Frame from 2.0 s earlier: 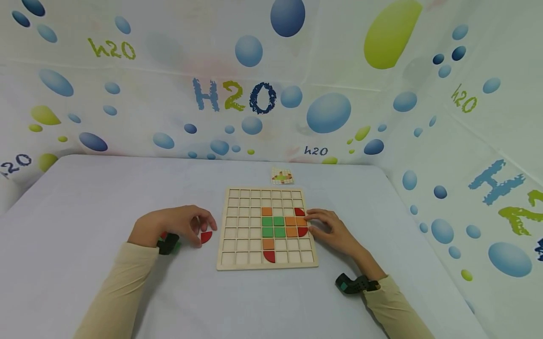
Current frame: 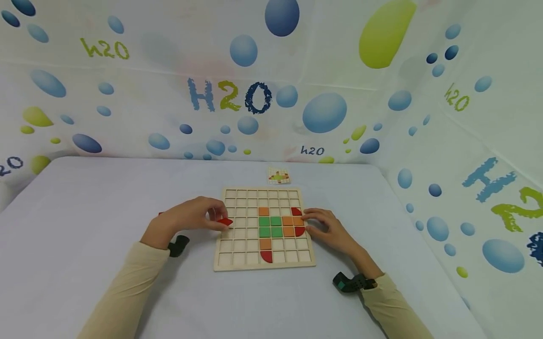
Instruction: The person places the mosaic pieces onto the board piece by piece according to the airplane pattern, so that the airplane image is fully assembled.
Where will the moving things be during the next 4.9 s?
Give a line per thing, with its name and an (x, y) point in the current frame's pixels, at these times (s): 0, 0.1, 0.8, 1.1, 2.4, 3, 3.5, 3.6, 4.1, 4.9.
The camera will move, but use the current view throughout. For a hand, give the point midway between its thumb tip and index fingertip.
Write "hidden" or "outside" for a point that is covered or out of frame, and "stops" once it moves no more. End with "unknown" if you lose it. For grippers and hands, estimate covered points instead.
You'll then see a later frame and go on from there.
red quarter-circle tile: (225, 221) (226, 221) (237, 215) (242, 214) (260, 202) (265, 205) (265, 205) (265, 204) stops
left hand: (219, 226) (221, 226) (231, 220) (237, 218) (256, 206) (260, 205) (259, 206) (260, 205) (260, 205) (245, 203)

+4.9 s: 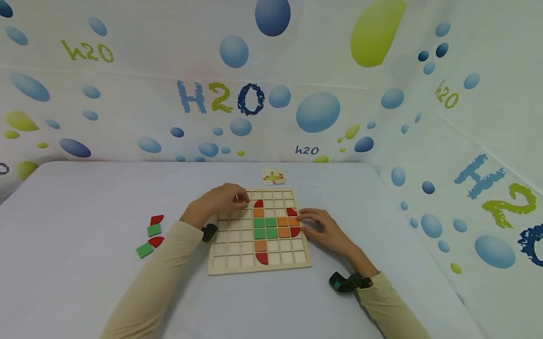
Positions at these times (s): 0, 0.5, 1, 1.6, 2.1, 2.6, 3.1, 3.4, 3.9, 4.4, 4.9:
green square tile: (163, 258) (163, 258) (163, 258) (163, 258) (163, 258) (163, 258) (162, 252) (165, 247) (171, 241) (181, 232) (200, 227)
left hand: (240, 206) (227, 208) (215, 210) (198, 219) (188, 226) (178, 238) (165, 246) (164, 245) (166, 242) (174, 235) (193, 231)

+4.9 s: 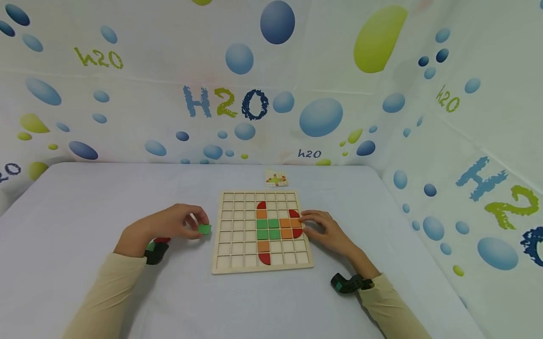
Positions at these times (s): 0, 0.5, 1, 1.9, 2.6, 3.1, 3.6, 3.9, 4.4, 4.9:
green square tile: (204, 229) (220, 230) (233, 232) (246, 235) (252, 236) stops
left hand: (198, 232) (214, 234) (227, 236) (239, 239) (243, 240) (239, 235) (230, 234) (225, 233) (205, 228) (186, 226)

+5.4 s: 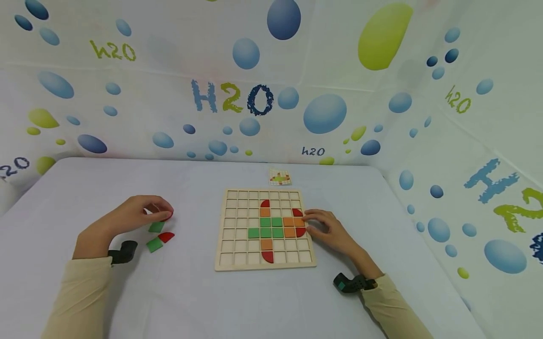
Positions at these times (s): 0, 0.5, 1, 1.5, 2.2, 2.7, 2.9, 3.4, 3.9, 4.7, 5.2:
green square tile: (156, 227) (156, 227) (156, 227) (157, 224) (157, 221) (163, 217) (166, 218) (180, 219) (194, 222) (218, 223) (232, 222)
left hand: (165, 215) (155, 220) (150, 227) (151, 226) (153, 223) (158, 221) (161, 221) (174, 222) (187, 225) (210, 226) (225, 225)

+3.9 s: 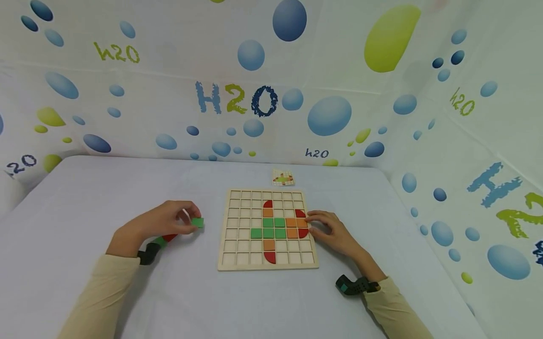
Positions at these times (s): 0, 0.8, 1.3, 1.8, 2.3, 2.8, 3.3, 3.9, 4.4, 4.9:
green square tile: (198, 222) (221, 223) (235, 222) (246, 221) (251, 222) (256, 222) stops
left hand: (191, 225) (214, 226) (228, 225) (240, 223) (245, 224) (249, 224) (248, 224) (232, 222) (215, 221) (198, 219)

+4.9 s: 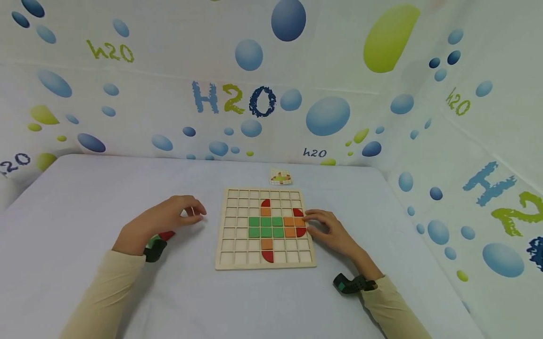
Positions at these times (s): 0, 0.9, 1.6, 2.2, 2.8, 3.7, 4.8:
green square tile: (154, 241) (154, 241) (157, 241) (154, 239) (155, 235) (174, 229) (211, 229)
left hand: (196, 219) (168, 225) (158, 238) (152, 239) (154, 238) (172, 233) (207, 234)

